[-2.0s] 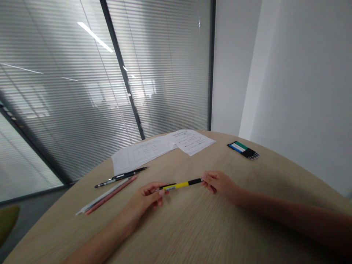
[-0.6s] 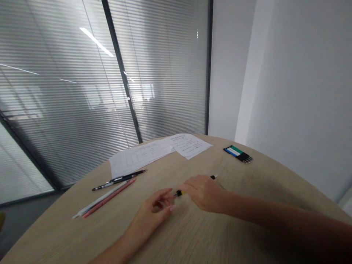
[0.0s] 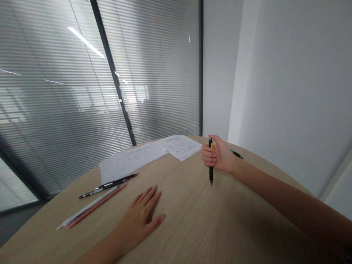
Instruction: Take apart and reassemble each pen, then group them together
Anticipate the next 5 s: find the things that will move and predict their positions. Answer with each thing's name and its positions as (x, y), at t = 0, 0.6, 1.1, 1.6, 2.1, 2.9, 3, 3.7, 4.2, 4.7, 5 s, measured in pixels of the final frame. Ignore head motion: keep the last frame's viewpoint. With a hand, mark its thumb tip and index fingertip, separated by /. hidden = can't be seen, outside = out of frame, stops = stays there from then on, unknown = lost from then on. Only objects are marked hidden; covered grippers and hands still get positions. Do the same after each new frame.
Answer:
yellow and black pen: (211, 161) (212, 162) (212, 161) (213, 162) (214, 161) (225, 158) (224, 160) (221, 160) (222, 158) (224, 156) (224, 156)
right hand: (208, 137)/(214, 150) (207, 138)/(214, 151) (209, 138)/(214, 150) (207, 139)/(214, 150) (205, 140)/(208, 154) (219, 155)/(218, 151) (217, 156)/(216, 152) (224, 161)/(225, 160) (229, 163)/(232, 164) (232, 162)/(235, 162) (231, 161)/(235, 161)

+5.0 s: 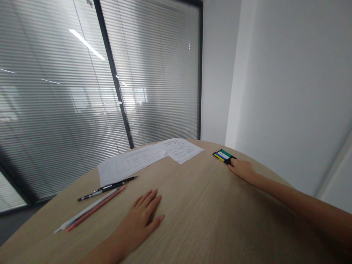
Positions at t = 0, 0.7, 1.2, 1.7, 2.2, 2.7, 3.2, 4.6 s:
black pen barrel: (118, 183) (118, 183) (118, 183) (118, 183) (118, 183) (118, 183) (118, 183) (183, 209)
left hand: (162, 216)/(162, 198) (161, 216)/(162, 197) (162, 218)/(162, 198) (141, 194)/(143, 185) (106, 188)/(109, 189) unknown
right hand: (229, 165)/(232, 165) (222, 156)/(224, 157) (193, 214)/(184, 193) (192, 215)/(184, 197) (192, 214)/(185, 197) (192, 215)/(185, 197) (193, 214)/(185, 197) (196, 182)/(205, 196)

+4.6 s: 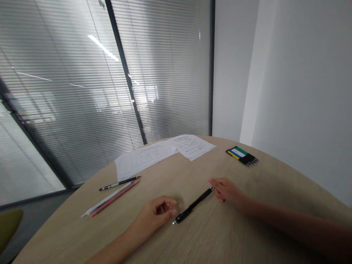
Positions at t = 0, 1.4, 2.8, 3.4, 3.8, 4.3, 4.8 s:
black pen barrel: (194, 205) (137, 206) (132, 204) (140, 205) (166, 201) (185, 194) (187, 194)
silver pen tip: (213, 188) (145, 233) (145, 227) (152, 228) (188, 214) (207, 194) (209, 186)
left hand: (177, 212)/(176, 209) (138, 172)/(135, 183) (131, 175)/(122, 185) (137, 174)/(133, 183) (160, 192)/(157, 190) (170, 195)/(170, 194) (172, 198)/(170, 205)
right hand: (207, 179)/(218, 194) (208, 189)/(203, 186) (208, 194)/(202, 184) (208, 193)/(202, 184) (205, 205)/(199, 203) (206, 195)/(206, 203) (207, 183)/(211, 196)

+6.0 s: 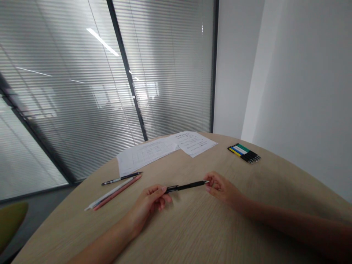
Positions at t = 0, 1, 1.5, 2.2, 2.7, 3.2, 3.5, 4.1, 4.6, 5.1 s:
black pen barrel: (184, 187) (185, 188) (184, 188) (181, 186) (173, 179) (168, 177) (170, 179) (176, 186) (176, 186) (173, 181)
silver pen tip: (207, 182) (208, 184) (207, 185) (208, 183) (212, 175) (214, 176) (218, 177) stops
thin ink refill: hidden hidden hidden hidden (199, 174) (193, 173) (195, 177) (204, 188) (204, 189) (204, 178)
left hand: (170, 189)/(167, 196) (170, 188)/(167, 196) (170, 188)/(167, 196) (167, 185)/(165, 195) (157, 179)/(157, 188) (153, 177)/(152, 184) (155, 179)/(155, 187) (160, 181)/(159, 192) (160, 182)/(159, 192) (158, 180)/(157, 189)
right hand: (205, 188)/(204, 184) (206, 185)/(209, 191) (206, 185)/(210, 191) (208, 187)/(208, 185) (210, 177)/(210, 178) (215, 178)/(214, 179) (220, 178)/(218, 179) (223, 177)/(221, 179) (221, 177)/(214, 178) (217, 179)/(214, 181)

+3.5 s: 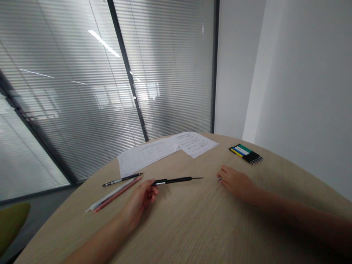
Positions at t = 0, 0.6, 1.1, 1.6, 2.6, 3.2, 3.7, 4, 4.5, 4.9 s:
black pen barrel: (172, 180) (177, 187) (177, 188) (174, 182) (197, 207) (199, 214) stops
thin ink refill: (197, 178) (206, 189) (206, 190) (206, 179) (202, 177) (200, 189) (196, 200) (196, 201) (194, 197) (180, 184)
left hand: (156, 180)/(156, 188) (161, 183)/(160, 194) (161, 183)/(160, 193) (159, 181)/(158, 190) (183, 218)/(186, 222) (181, 218)/(182, 217) (178, 209)/(178, 211) (178, 207)/(177, 214) (174, 203)/(173, 212) (167, 190)/(164, 201)
right hand: (222, 179)/(219, 180) (224, 178)/(223, 180) (223, 178)/(216, 179) (219, 180)/(215, 182) (215, 187)/(208, 181) (213, 194)/(208, 192) (213, 197)/(209, 197) (213, 197)/(209, 197) (214, 193)/(210, 193) (219, 175)/(219, 179)

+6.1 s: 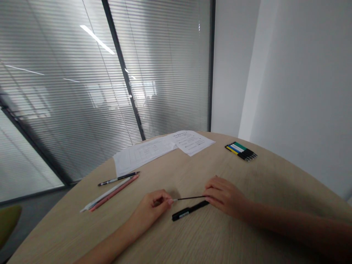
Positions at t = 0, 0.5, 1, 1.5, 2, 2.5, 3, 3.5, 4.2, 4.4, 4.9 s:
thin ink refill: (190, 198) (201, 186) (202, 186) (199, 187) (199, 187) (199, 186) (205, 180) (200, 182) stops
small pen spring: hidden hidden hidden (209, 184) (205, 179) (207, 181) (207, 181) (207, 181) (207, 181) (211, 178) (203, 178)
left hand: (172, 200)/(170, 208) (176, 212)/(174, 212) (177, 222)/(179, 219) (176, 220)/(178, 219) stops
right hand: (207, 197)/(205, 197) (213, 192)/(216, 194) (217, 189)/(215, 190) (216, 183)/(218, 187) (210, 177)/(212, 180) (212, 190)/(214, 193) (213, 188)/(215, 192) (208, 189)/(212, 193) (219, 181)/(211, 172) (218, 182)/(212, 178) (209, 181)/(202, 172)

